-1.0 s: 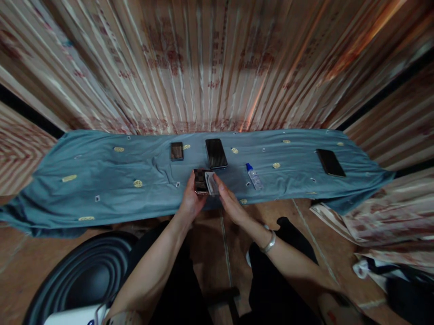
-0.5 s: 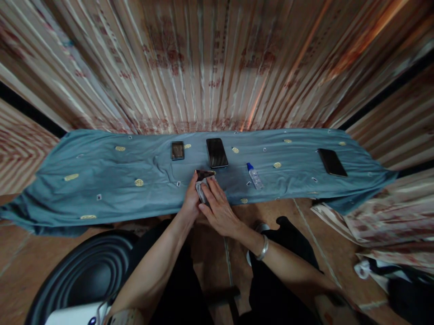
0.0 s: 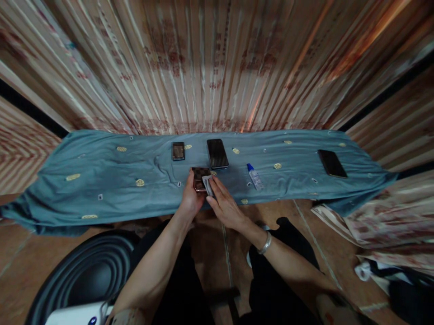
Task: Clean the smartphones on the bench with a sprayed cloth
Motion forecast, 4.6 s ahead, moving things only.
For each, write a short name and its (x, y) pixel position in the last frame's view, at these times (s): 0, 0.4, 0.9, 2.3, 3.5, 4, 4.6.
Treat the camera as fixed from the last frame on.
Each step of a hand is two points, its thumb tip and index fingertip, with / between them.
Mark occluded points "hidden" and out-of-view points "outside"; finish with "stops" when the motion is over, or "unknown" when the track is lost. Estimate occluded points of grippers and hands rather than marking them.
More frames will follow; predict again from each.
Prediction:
folded flip phone with rose-gold edges: (201, 180) (210, 184) (219, 192) (216, 181) (215, 183) (208, 179) (205, 180)
small grey cleaning cloth: (208, 185) (212, 183) (222, 175) (224, 169) (218, 171) (206, 181) (204, 186)
left hand: (193, 169)/(203, 170) (210, 176)/(217, 176) (219, 180)/(218, 175) (228, 190)/(213, 171) (215, 170)/(225, 172) (201, 171)/(219, 174) (197, 171)/(218, 174)
right hand: (207, 200)/(208, 179) (210, 195)/(210, 174) (226, 179)/(217, 174) (225, 175)/(220, 169) (220, 180)/(216, 165) (208, 202)/(204, 178) (202, 210)/(202, 182)

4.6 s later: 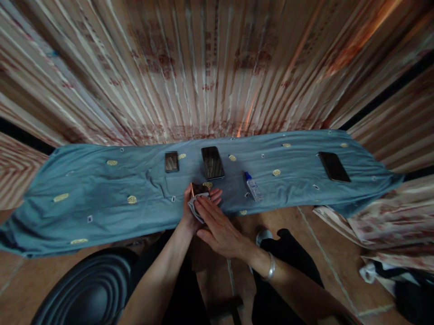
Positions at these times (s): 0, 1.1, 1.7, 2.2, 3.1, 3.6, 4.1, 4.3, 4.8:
folded flip phone with rose-gold edges: (200, 195) (199, 193) (201, 196) (196, 197) (198, 198) (208, 202) (221, 203) (219, 200) (215, 200)
small grey cleaning cloth: (197, 206) (206, 203) (207, 204) (207, 207) (207, 210) (212, 202) (231, 193) (229, 193) (224, 195)
left hand: (191, 185)/(214, 187) (191, 183)/(211, 179) (193, 187)/(217, 181) (186, 187)/(210, 183) (189, 186)/(207, 190) (203, 190)/(207, 193) (213, 198)/(210, 191) (209, 197)/(206, 192) (203, 192)/(216, 190)
right hand: (197, 233)/(195, 203) (212, 208)/(203, 196) (211, 207)/(202, 197) (212, 211)/(202, 199) (212, 212)/(200, 201) (215, 210)/(207, 197) (230, 194)/(224, 193) (228, 191)/(227, 193) (223, 195)/(221, 198)

